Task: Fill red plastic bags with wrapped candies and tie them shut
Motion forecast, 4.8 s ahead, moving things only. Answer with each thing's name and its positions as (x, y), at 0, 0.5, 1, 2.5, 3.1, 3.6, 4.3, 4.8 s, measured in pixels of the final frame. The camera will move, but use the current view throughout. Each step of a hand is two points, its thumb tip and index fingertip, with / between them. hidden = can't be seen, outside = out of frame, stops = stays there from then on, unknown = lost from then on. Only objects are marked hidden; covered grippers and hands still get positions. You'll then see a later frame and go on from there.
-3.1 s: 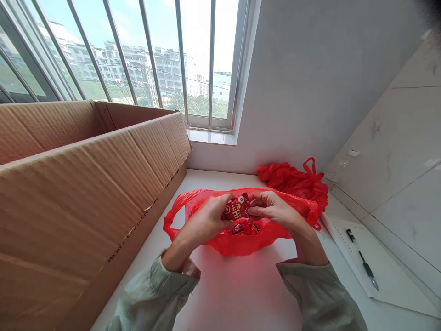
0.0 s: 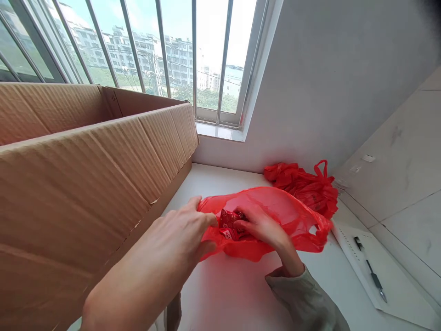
red plastic bag: (258, 223) (263, 217) (252, 219) (251, 231) stops
red candy packet with white label: hidden hidden hidden (245, 211) (246, 207) (246, 209) (242, 221) hidden
left hand: (217, 233)/(220, 228) (239, 224)/(255, 232) unknown

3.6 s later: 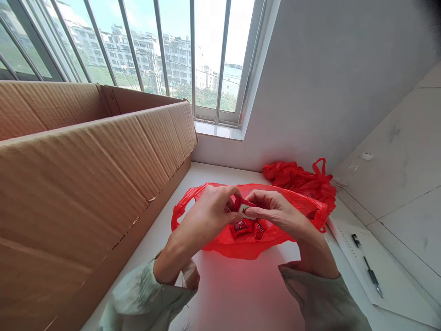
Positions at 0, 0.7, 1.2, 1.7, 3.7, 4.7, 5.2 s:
red candy packet with white label: (243, 206) (239, 218) hidden hidden hidden hidden hidden
red candy packet with black print: hidden hidden hidden hidden (264, 204) (255, 212) (254, 201)
left hand: (241, 215)/(237, 215) (222, 243)/(226, 240) (211, 242)/(223, 256) (221, 230)/(227, 240) (254, 226)/(263, 230) (267, 219)/(247, 222) (262, 209)/(240, 215)
right hand: (244, 212)/(244, 213) (244, 219)/(246, 221) (245, 221)/(240, 221) (242, 228)/(240, 227) unknown

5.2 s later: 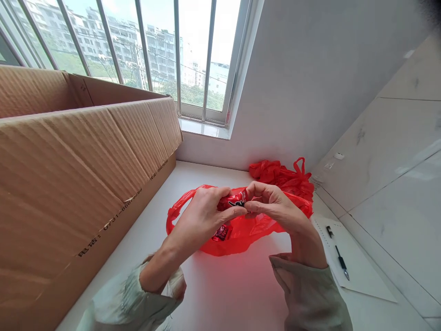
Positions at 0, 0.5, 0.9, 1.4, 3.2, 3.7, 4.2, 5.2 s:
red plastic bag: (240, 228) (240, 228) (227, 229) (220, 227) (262, 274) (226, 277) (240, 253) (236, 218)
red candy packet with black print: (235, 200) (242, 218) (244, 228) hidden hidden hidden hidden hidden
left hand: (243, 208)/(221, 215) (225, 202)/(227, 203) (196, 226)/(183, 222) (203, 171)/(203, 162) (275, 224)/(239, 252) (269, 229)/(261, 233) (233, 206)/(242, 218) (205, 207)/(198, 227)
right hand: (242, 203)/(247, 203) (249, 206)/(249, 211) (243, 211)/(232, 208) (295, 217)/(290, 208) (266, 219)/(256, 191) (261, 283)/(254, 303) (241, 199)/(228, 205) (266, 195)/(260, 197)

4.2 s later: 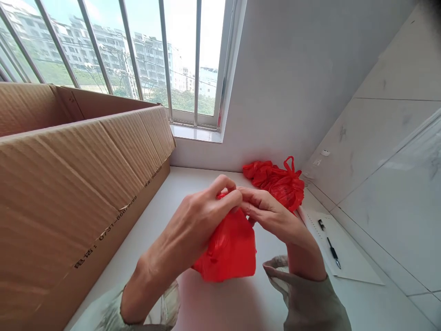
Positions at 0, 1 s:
red plastic bag: (229, 246) (229, 218)
left hand: (224, 207)/(233, 218) (199, 210)/(193, 230)
right hand: (232, 200)/(220, 207) (258, 195)/(253, 198)

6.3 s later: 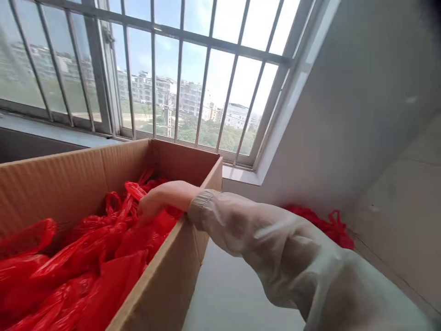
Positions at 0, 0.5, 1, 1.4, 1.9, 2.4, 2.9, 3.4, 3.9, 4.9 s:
red plastic bag: (148, 230) (156, 200) (156, 200) (156, 200) (156, 200) (156, 200) (156, 200) (156, 200) hidden hidden
red plastic bag: hidden hidden (281, 219) (263, 312) (265, 311) (285, 283) (283, 298) (277, 290) (290, 306) (323, 315)
right hand: (122, 197)/(128, 195) (285, 190)/(284, 182) (291, 218)/(287, 216) (285, 282)/(274, 267) (272, 286)/(267, 276) (300, 283)/(301, 287) (289, 281)/(283, 278) (307, 286)/(300, 283) (305, 278)/(303, 283) (365, 285)/(354, 260)

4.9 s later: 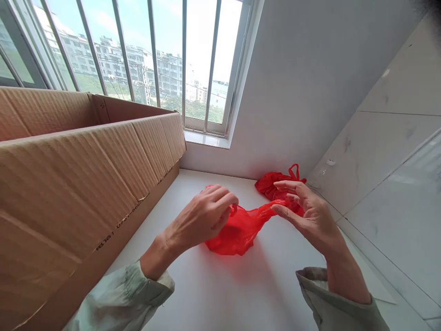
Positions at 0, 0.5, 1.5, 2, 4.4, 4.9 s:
red plastic bag: (234, 232) (230, 224) (228, 246) (229, 242) (236, 247) (238, 245)
left hand: (223, 204)/(231, 210) (222, 219)/(231, 197) (225, 223)/(222, 233) (217, 233)/(204, 239) (195, 228)/(200, 239) unknown
right hand: (273, 205)/(272, 189) (251, 216)/(248, 206) (245, 239)/(238, 244) unknown

